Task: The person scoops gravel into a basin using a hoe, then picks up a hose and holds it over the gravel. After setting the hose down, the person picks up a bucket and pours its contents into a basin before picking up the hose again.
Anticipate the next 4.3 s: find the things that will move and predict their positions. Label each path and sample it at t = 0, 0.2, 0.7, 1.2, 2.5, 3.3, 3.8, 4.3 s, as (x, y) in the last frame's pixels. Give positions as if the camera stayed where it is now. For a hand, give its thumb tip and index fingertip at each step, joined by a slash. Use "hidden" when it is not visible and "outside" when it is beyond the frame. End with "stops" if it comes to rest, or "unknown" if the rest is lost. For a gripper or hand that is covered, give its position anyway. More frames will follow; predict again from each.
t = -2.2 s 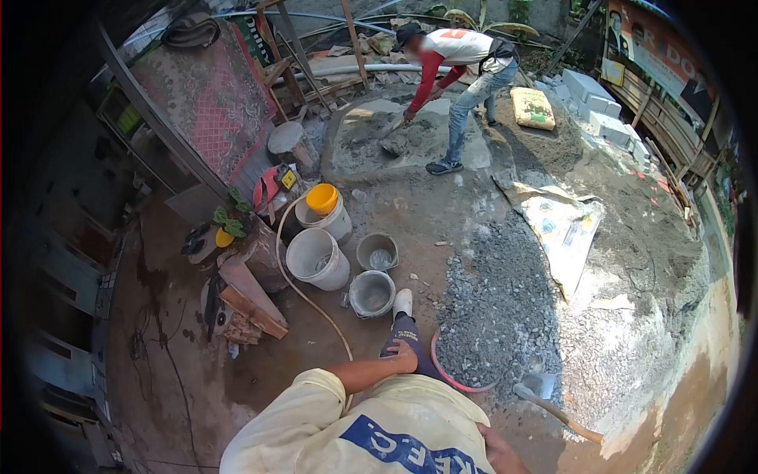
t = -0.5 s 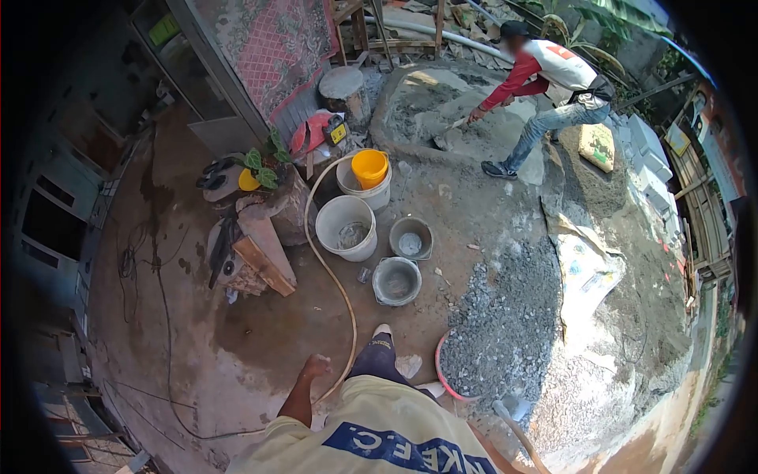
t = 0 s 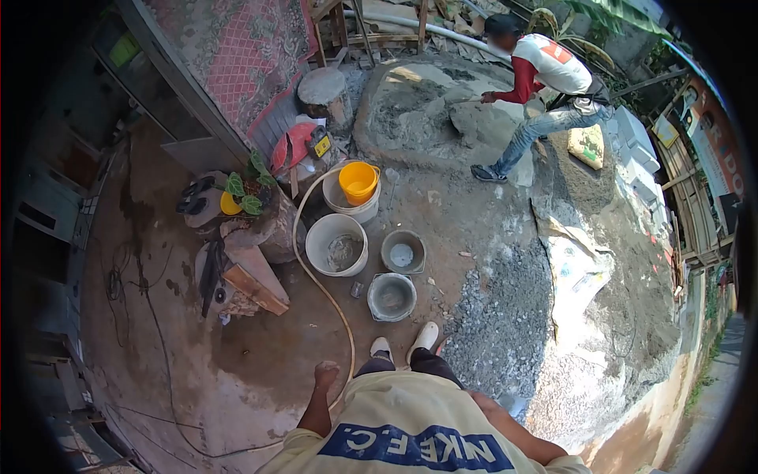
cream-colored water hose: (296, 251) (296, 251) (296, 251) (296, 251) (309, 213) (299, 196) (326, 227) (402, 372)
left hand: (337, 367)/(336, 365) (353, 329)/(355, 333) (401, 299)/(403, 304) (407, 293)/(409, 301) (304, 194)/(302, 192) (304, 216)/(297, 215) (320, 265)/(313, 258) (379, 372)/(389, 367)
right hand: (458, 391)/(451, 395) (471, 355)/(464, 360) (524, 238)/(519, 248) (527, 239)/(522, 247) (504, 221)/(501, 235) (536, 269)/(529, 277) (488, 311)/(479, 314) (511, 360)/(491, 351)

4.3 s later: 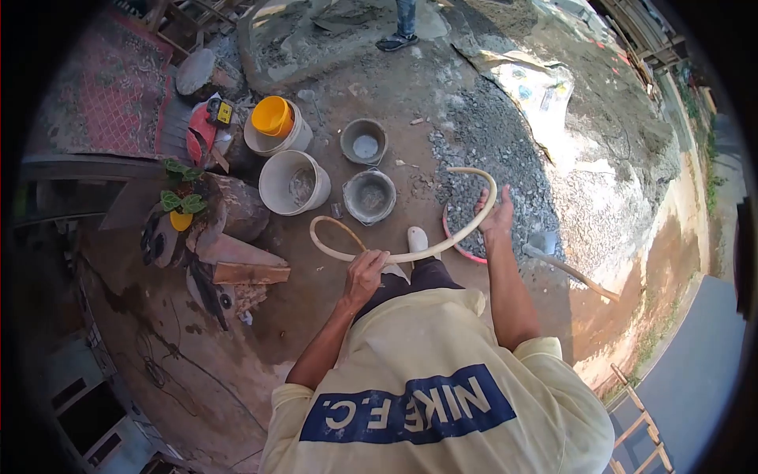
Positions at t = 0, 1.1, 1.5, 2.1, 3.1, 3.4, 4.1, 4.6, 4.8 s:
cream-colored water hose: (412, 256) (460, 304) (464, 293) (449, 286) (449, 298) (452, 298) (460, 287) (449, 285) (461, 274)
left hand: (381, 266)/(387, 254) (445, 304)/(438, 289) (454, 292)/(445, 275) (426, 286)/(412, 269) (437, 291)/(425, 272) (440, 291)/(428, 273) (446, 289)/(433, 271) (423, 293)/(407, 277) (426, 288)/(410, 272)
right hand: (511, 187)/(485, 187) (551, 304)/(544, 303) (556, 297)/(548, 295) (543, 268)/(534, 266) (529, 303)/(526, 304) (531, 306)/(528, 306) (555, 282)/(547, 281) (541, 248)/(531, 249) (553, 233)/(541, 233)

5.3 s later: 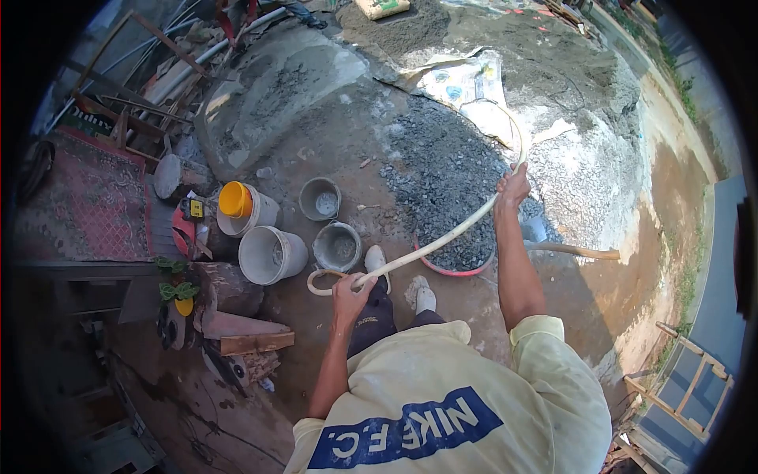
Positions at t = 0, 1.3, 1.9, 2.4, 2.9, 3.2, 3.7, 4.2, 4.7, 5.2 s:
cream-colored water hose: (431, 246) (429, 262) (405, 252) (444, 263) (452, 255) (451, 258) (446, 251) (451, 258) (447, 256) (434, 270)
left hand: (374, 280)/(365, 276) (337, 306)/(329, 302) (305, 306)/(300, 303) (347, 308)/(337, 304) (349, 303)/(338, 300) (349, 303)/(337, 301) (348, 303)/(336, 302) (355, 294)/(343, 293) (348, 307)/(337, 306) (335, 318)/(327, 318)
right hand: (528, 166)/(511, 166) (522, 151)/(514, 156) (483, 121)/(479, 123) (509, 131)/(505, 131) (515, 135)/(510, 134) (519, 148)/(515, 149) (510, 134)/(505, 133) (531, 155)/(527, 157) (504, 139)/(500, 141) (496, 157)/(492, 161)

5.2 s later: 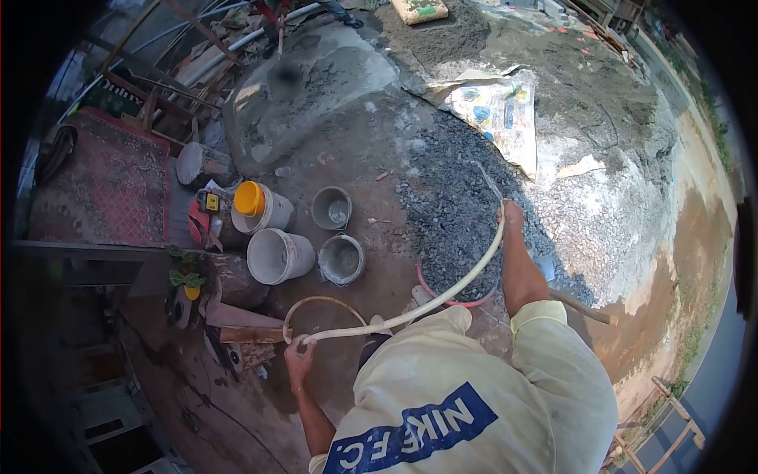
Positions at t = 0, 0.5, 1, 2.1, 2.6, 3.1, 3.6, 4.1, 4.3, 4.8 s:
cream-colored water hose: (415, 313) (407, 321) (404, 327) (422, 326) (418, 325) (393, 329) (401, 335) (423, 368) (425, 370) (466, 375)
left hand: (314, 341)/(308, 338) (309, 347)/(303, 344) (305, 348)/(301, 345) (315, 322)/(311, 319) (314, 335)/(310, 333) (296, 368)/(295, 367) (324, 365)/(318, 363) (361, 379)/(350, 372) (360, 385)/(349, 381) (416, 392)/(401, 387)
right hand: (506, 200)/(500, 203) (495, 202)/(490, 205) (491, 212)/(485, 213) (531, 256)/(525, 259) (517, 237)/(511, 239) (458, 223)/(452, 225) (478, 238)/(474, 237) (509, 305)/(506, 303) (496, 310)/(493, 310) (528, 311)/(526, 315)

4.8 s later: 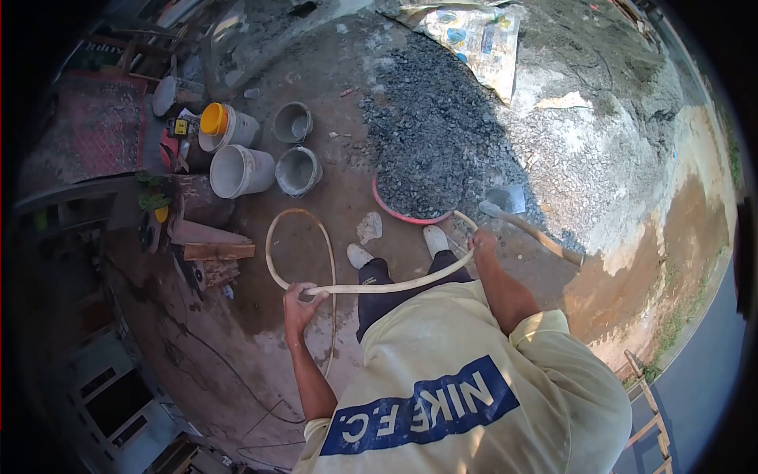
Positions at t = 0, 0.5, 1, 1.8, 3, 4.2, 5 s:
cream-colored water hose: (392, 287) (431, 276) (481, 258) (514, 243) (498, 239) (482, 248) (495, 264)
left hand: (327, 295)/(314, 287) (366, 287)/(351, 279) (414, 266)/(400, 256) (442, 250)/(428, 242) (420, 256)/(405, 250) (409, 265)/(394, 257) (429, 267)/(413, 255)
right hand: (478, 230)/(475, 233) (515, 212)/(510, 217) (574, 211)/(571, 211) (610, 206)/(609, 204) (587, 181)/(587, 180) (567, 183)/(568, 182) (585, 227)/(582, 225)

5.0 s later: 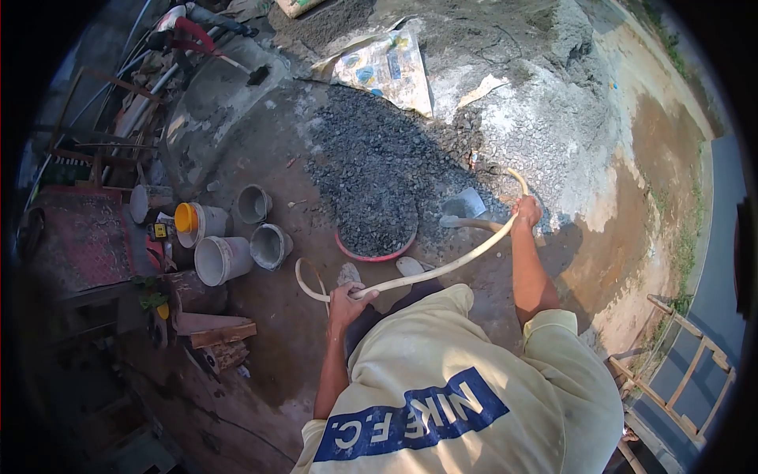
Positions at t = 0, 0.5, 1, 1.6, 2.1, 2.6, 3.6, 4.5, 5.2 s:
cream-colored water hose: (442, 270) (459, 246) (468, 218) (492, 221) (496, 237) (481, 248) (486, 263) (499, 259) (504, 246)
left hand: (376, 295)/(362, 289) (393, 280)/(378, 275) (398, 258)/(385, 258) (417, 251)/(408, 247) (419, 256)/(409, 252) (409, 268)/(396, 260) (414, 272)/(404, 264) (425, 273)/(414, 265) (423, 272)/(413, 265)
right hand: (527, 198)/(523, 197) (544, 165)/(546, 165) (555, 132)/(556, 133) (594, 160)/(593, 162) (593, 184)/(592, 185) (576, 191)/(574, 192) (582, 221)/(577, 222) (596, 214)/(595, 214) (600, 188)/(595, 187)

